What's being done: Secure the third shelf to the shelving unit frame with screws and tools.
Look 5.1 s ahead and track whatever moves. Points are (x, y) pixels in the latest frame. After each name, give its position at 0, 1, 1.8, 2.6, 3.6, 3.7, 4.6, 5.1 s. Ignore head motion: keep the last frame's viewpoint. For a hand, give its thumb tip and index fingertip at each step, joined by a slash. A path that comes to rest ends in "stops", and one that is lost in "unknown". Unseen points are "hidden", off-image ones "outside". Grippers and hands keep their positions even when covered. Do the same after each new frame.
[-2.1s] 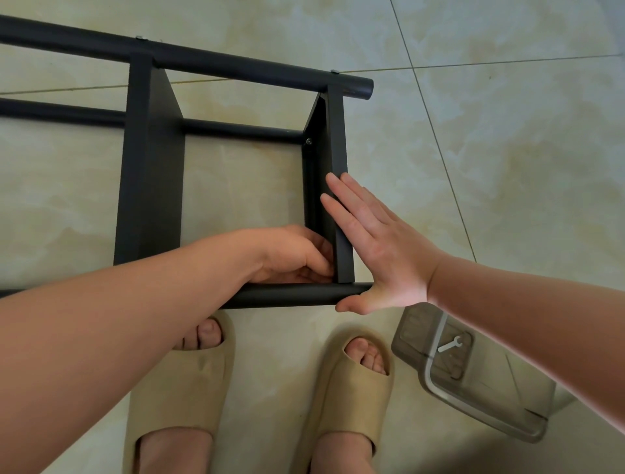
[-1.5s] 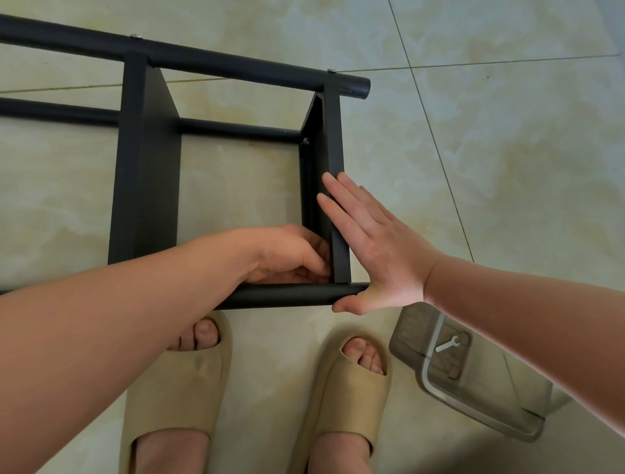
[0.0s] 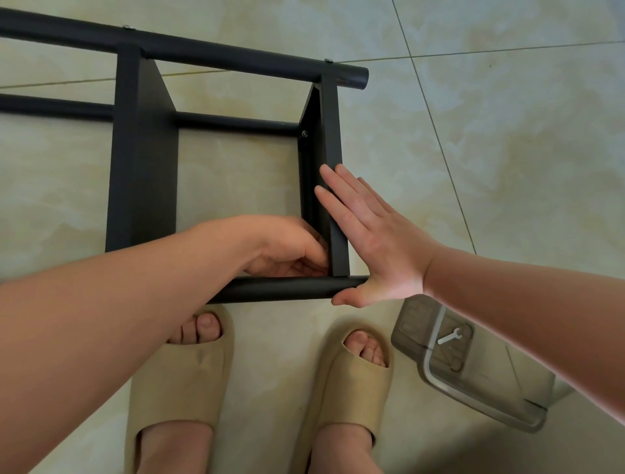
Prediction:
small silver wrench: (449, 337) (449, 337) (449, 337) (449, 337) (468, 347) (459, 347) (537, 320) outside
translucent gray plastic container: (478, 357) (478, 357) (478, 357) (478, 357) (505, 359) (503, 361) (508, 366) (491, 362)
left hand: (327, 273)/(337, 271) (323, 272)/(336, 265) (329, 270)/(335, 274) (308, 216)/(313, 218) (459, 340)/(447, 294) (444, 330)/(439, 292) (445, 331)/(433, 304) (523, 220)/(507, 202)
right hand: (327, 295)/(320, 185) (327, 296)/(318, 186) (326, 295)/(319, 186) (325, 244)/(315, 163) (498, 361)/(479, 348) (485, 361)/(468, 348) (454, 356)/(453, 344) outside

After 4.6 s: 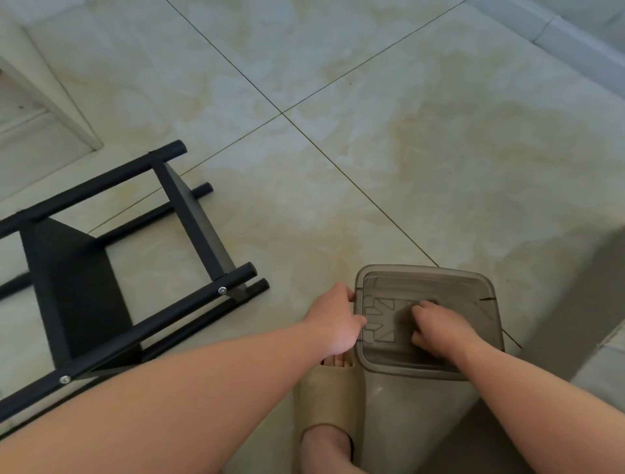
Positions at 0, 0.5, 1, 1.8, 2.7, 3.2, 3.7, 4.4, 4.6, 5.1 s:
small silver wrench: (398, 276) (382, 228) hidden (4, 316) (214, 273) (227, 302) (223, 289) (220, 284) (220, 288) (217, 283)
translucent gray plastic container: (426, 321) (407, 325) stops
left hand: (362, 314)/(352, 295) (242, 232)/(247, 221) unknown
right hand: (415, 331)/(416, 320) (381, 237)/(390, 235) unknown

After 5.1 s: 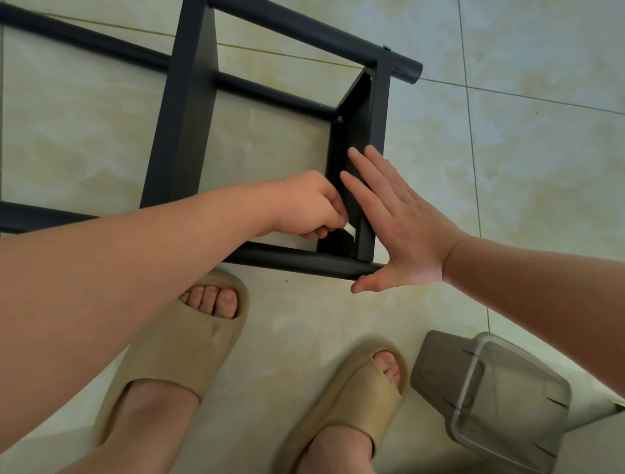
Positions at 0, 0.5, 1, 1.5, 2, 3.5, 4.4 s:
small silver wrench: (349, 229) (349, 228) (343, 239) (346, 235) (343, 244) (350, 222) (351, 221)
left hand: (342, 221)/(348, 225) (340, 222)/(347, 225) (335, 237)/(343, 236) (336, 228)/(341, 232) (336, 246)/(339, 248) (351, 215)/(350, 215) (353, 212)/(352, 216)

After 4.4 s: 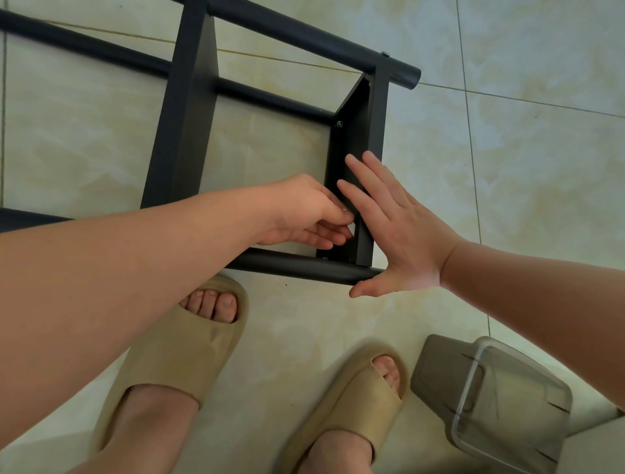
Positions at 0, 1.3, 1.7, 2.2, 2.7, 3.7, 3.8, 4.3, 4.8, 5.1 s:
small silver wrench: (351, 226) (343, 249) (339, 238) (349, 236) (349, 236) (349, 229) (348, 230) (343, 237) (342, 249) (337, 240)
left hand: (352, 217)/(351, 220) (335, 255)/(333, 258) (330, 237)/(336, 232) (346, 227)/(345, 227) (351, 223)/(347, 218) (346, 222)/(344, 221) (343, 222)/(343, 222) (332, 231)/(334, 236) (334, 255)/(331, 261) (330, 237)/(338, 235)

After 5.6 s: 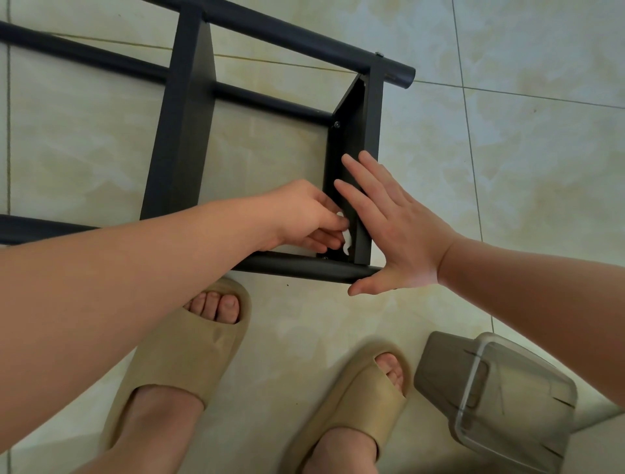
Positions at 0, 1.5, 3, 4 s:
left hand: (349, 222)/(343, 220) (343, 221)/(343, 222) (330, 237)/(335, 237) (349, 225)/(346, 218)

